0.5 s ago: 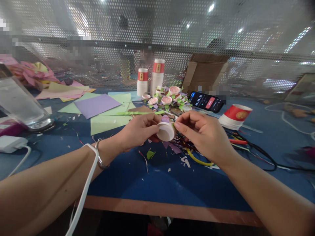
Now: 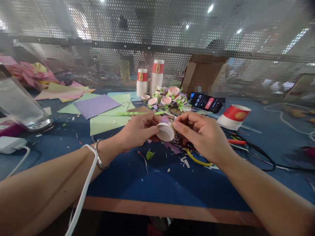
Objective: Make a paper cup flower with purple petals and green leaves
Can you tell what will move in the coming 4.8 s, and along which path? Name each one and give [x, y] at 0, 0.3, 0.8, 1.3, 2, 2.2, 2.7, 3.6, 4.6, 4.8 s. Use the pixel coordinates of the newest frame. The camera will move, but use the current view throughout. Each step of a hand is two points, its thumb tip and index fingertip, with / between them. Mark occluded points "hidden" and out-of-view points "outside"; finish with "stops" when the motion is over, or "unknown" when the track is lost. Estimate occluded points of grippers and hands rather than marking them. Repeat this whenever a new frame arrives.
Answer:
white paper cup flower base: [165, 132] [166, 132] [163, 124] [155, 112] [156, 113] [156, 113] [156, 114] [154, 122] [160, 131] [160, 131]
green paper leaf: [173, 124] [172, 124] [173, 116] hidden hidden hidden hidden [154, 112] [163, 121] [163, 121]
green paper leaf: [150, 155] [150, 155] [150, 155] [150, 155] [150, 155] [151, 156] [152, 157] [173, 130] [169, 131] [168, 132]
left hand: [160, 131]/[163, 127] [161, 131]/[163, 128] [158, 125]/[159, 120] [150, 115]/[150, 113] [151, 114]/[151, 112] [151, 114]/[151, 112] [151, 115]/[151, 113] [157, 126]/[158, 122] [161, 136]/[164, 132] [162, 135]/[164, 132]
right hand: [172, 123]/[174, 128] [171, 124]/[172, 130] [176, 117]/[176, 129] [155, 152]/[150, 152] [155, 150]/[153, 150] [152, 156]/[152, 155] [155, 154]/[158, 156] [172, 128]/[174, 128] [169, 127]/[171, 129] [168, 128]/[170, 128]

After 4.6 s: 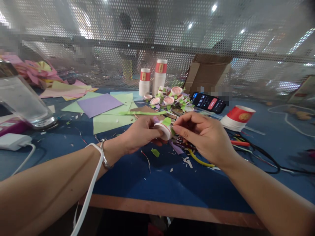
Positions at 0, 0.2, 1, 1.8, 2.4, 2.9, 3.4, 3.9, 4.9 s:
white paper cup flower base: [163, 130] [163, 131] [165, 131] [165, 133] [165, 137] [165, 133] [163, 125] [163, 120] [164, 121]
green paper leaf: [173, 131] [173, 132] hidden [170, 125] [172, 129] [171, 124] [176, 122] [176, 118] [164, 148]
right hand: [173, 127]/[175, 129] [172, 128]/[174, 128] [169, 126]/[172, 126] [170, 125]/[171, 130] [170, 130]/[171, 137] [173, 125]/[175, 137] [166, 137]/[168, 135] [166, 137]/[171, 139] [167, 130]/[168, 130]

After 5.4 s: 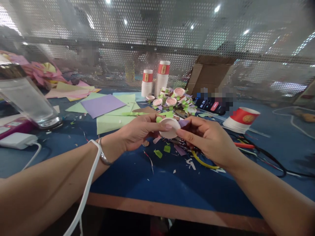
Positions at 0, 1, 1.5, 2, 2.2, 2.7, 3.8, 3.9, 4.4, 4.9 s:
white paper cup flower base: [169, 128] [160, 119] [161, 119] [160, 119] [161, 118] [162, 120] [153, 107] stops
blue hot glue gun: hidden [208, 127] [209, 125] [218, 115] [224, 109] [224, 104] [210, 114] stops
left hand: [176, 129]/[170, 126] [160, 122]/[155, 118] [161, 121]/[155, 119] [159, 121]/[155, 117] [159, 122]/[153, 117] [158, 123]/[155, 117] [151, 110]/[154, 105] stops
right hand: [174, 131]/[177, 133] [212, 125]/[216, 129] [205, 123]/[205, 120] unknown

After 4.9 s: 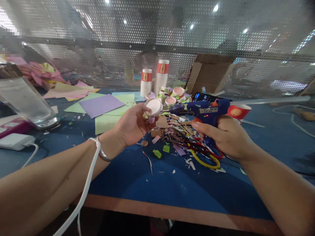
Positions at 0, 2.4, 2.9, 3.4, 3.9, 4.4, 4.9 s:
white paper cup flower base: [154, 108] [152, 112] [152, 109] [153, 108] [155, 110] [156, 110] [159, 115]
blue hot glue gun: [210, 113] [210, 113] [208, 112] [199, 116] [193, 121] [180, 124] [180, 124]
left hand: [150, 111]/[154, 106] [150, 111]/[151, 109] [149, 110]/[152, 109] [148, 110]/[151, 106] [150, 111]/[151, 109] [152, 112]/[153, 110] [154, 117]/[154, 116]
right hand: [191, 123]/[207, 136] [191, 123]/[204, 134] [191, 122]/[204, 132] [186, 121]/[195, 128] [182, 120]/[196, 133] [182, 129]/[186, 131] [168, 145]/[168, 148]

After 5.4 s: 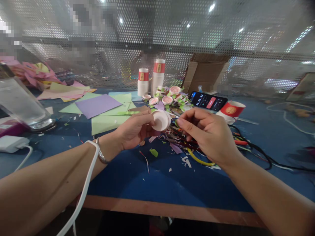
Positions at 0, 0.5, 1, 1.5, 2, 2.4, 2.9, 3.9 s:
white paper cup flower base: [161, 121] [164, 118] [164, 121] [164, 123] [163, 122] [157, 113] [151, 111] [154, 112]
green paper leaf: [154, 153] [154, 153] [154, 153] [154, 153] [154, 153] [154, 153] [153, 153] [165, 141]
left hand: [157, 124]/[161, 116] [167, 126]/[166, 117] [170, 129]/[169, 121] [172, 132]/[171, 123] [172, 131]/[171, 123] [162, 119]/[161, 113] [155, 114]/[152, 110] [155, 113]/[150, 109]
right hand: [176, 120]/[180, 125] [175, 117]/[179, 120] [176, 117]/[179, 121] [176, 117]/[179, 123] [175, 119]/[177, 123] [172, 120]/[174, 124] [155, 151]/[146, 149] [167, 139]/[166, 141]

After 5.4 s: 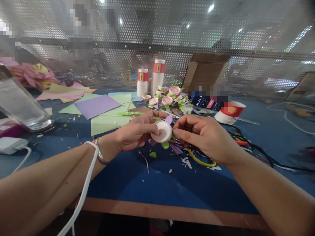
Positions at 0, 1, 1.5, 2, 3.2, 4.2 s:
white paper cup flower base: [161, 131] [165, 131] [166, 131] [167, 131] [165, 124] [167, 128]
green paper leaf: [173, 132] [177, 136] [178, 132] [179, 130] [180, 121] hidden
left hand: [164, 133]/[166, 118] [170, 134]/[167, 113] [171, 134]/[168, 116] [171, 132]/[169, 117] [172, 124]/[167, 116] [174, 126]/[167, 117]
right hand: [169, 132]/[175, 135] [174, 135]/[174, 136] [176, 135]/[178, 138] [176, 132]/[179, 136] [168, 139]/[166, 130] [177, 122]/[178, 130]

